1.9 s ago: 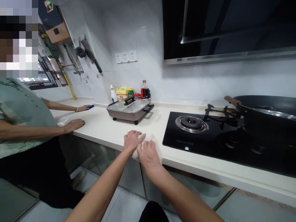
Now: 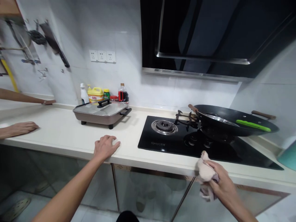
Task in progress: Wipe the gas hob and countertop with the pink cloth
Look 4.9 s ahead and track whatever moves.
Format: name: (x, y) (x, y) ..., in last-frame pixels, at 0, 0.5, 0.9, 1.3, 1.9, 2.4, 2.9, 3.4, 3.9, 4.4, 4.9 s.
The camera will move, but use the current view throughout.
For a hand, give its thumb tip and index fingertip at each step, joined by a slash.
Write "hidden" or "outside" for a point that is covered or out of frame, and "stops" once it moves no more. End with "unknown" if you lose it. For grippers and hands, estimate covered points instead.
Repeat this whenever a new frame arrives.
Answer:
pink cloth with purple lettering: (206, 175) (184, 157) (187, 161) (162, 162) (154, 163) (221, 174) (183, 169) (231, 177) (246, 162) (221, 161) (201, 153)
right hand: (209, 175)/(205, 163) (192, 154)/(196, 143) (199, 149)/(195, 141) (152, 164)/(150, 148) (151, 169)/(144, 161) (220, 183)/(219, 166) (180, 176)/(182, 163) (227, 182)/(228, 170) (240, 155)/(248, 146) (215, 152)/(218, 152) (199, 142)/(201, 144)

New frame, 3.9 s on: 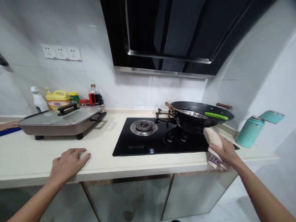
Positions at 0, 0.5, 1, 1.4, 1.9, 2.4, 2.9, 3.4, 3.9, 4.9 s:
pink cloth with purple lettering: (215, 150) (196, 154) (179, 150) (179, 155) (155, 143) (161, 129) (148, 144) (122, 152) (154, 156) (132, 169)
right hand: (210, 145)/(215, 136) (190, 146)/(193, 145) (177, 139)/(179, 140) (176, 143)/(178, 146) (154, 135)/(157, 136) (158, 127)/(161, 126) (142, 140)/(143, 137) (112, 151)/(109, 145) (147, 151)/(145, 144) (122, 174)/(121, 162)

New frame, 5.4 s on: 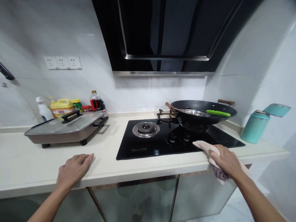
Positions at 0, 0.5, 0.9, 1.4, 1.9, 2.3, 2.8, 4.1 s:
pink cloth with purple lettering: (216, 159) (195, 160) (185, 150) (182, 144) (187, 155) (177, 146) (193, 166) (206, 153)
right hand: (209, 151)/(210, 149) (190, 150)/(190, 151) (180, 140)/(182, 141) (178, 133)/(180, 135) (185, 143)/(184, 138) (172, 139)/(169, 132) (188, 156)/(182, 150) (201, 144)/(200, 140)

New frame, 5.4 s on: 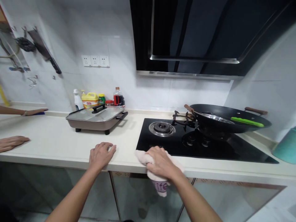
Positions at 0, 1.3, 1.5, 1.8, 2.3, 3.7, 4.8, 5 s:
pink cloth with purple lettering: (156, 170) (140, 168) (151, 172) (205, 173) (264, 185) (125, 149) (141, 132) (140, 129)
left hand: (114, 146)/(113, 147) (114, 145)/(113, 147) (114, 145)/(113, 147) (115, 145)/(113, 147) (115, 145)/(113, 146) (110, 145)/(113, 149) (146, 132)/(142, 126) (148, 131)/(143, 125)
right hand: (149, 166)/(146, 160) (130, 163)/(129, 159) (142, 163)/(142, 159) (200, 159)/(197, 157) (249, 162)/(252, 165) (133, 139)/(132, 136) (163, 147)/(163, 142) (163, 146)/(163, 143)

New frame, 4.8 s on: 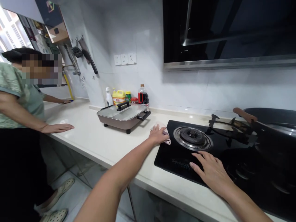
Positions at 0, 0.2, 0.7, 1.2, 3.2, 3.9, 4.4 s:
pink cloth with purple lettering: (163, 135) (162, 132) (146, 145) (109, 143) (93, 149) (153, 180) (120, 163)
left hand: (169, 137)/(165, 128) (172, 135)/(166, 126) (149, 149)/(151, 139) (108, 149)/(110, 142) (93, 151)/(91, 143) (159, 198)/(152, 179) (122, 167)/(118, 155)

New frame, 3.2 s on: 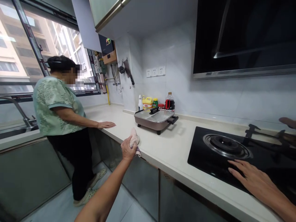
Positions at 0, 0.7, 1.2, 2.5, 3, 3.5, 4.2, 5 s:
pink cloth with purple lettering: (134, 141) (187, 174) (158, 154) (192, 142) (214, 150) (252, 180) (181, 164) (201, 180)
left hand: (135, 142)/(132, 136) (193, 191)/(188, 172) (159, 158)/(156, 147) (194, 139)/(190, 134) (226, 156)/(223, 148) (268, 194)/(267, 181) (189, 170)/(187, 160) (179, 151)/(181, 147)
right hand: (231, 171)/(228, 162) (232, 169)/(229, 162) (230, 166)/(227, 160) outside/(295, 208) outside/(295, 209) outside outside (195, 185)/(202, 168)

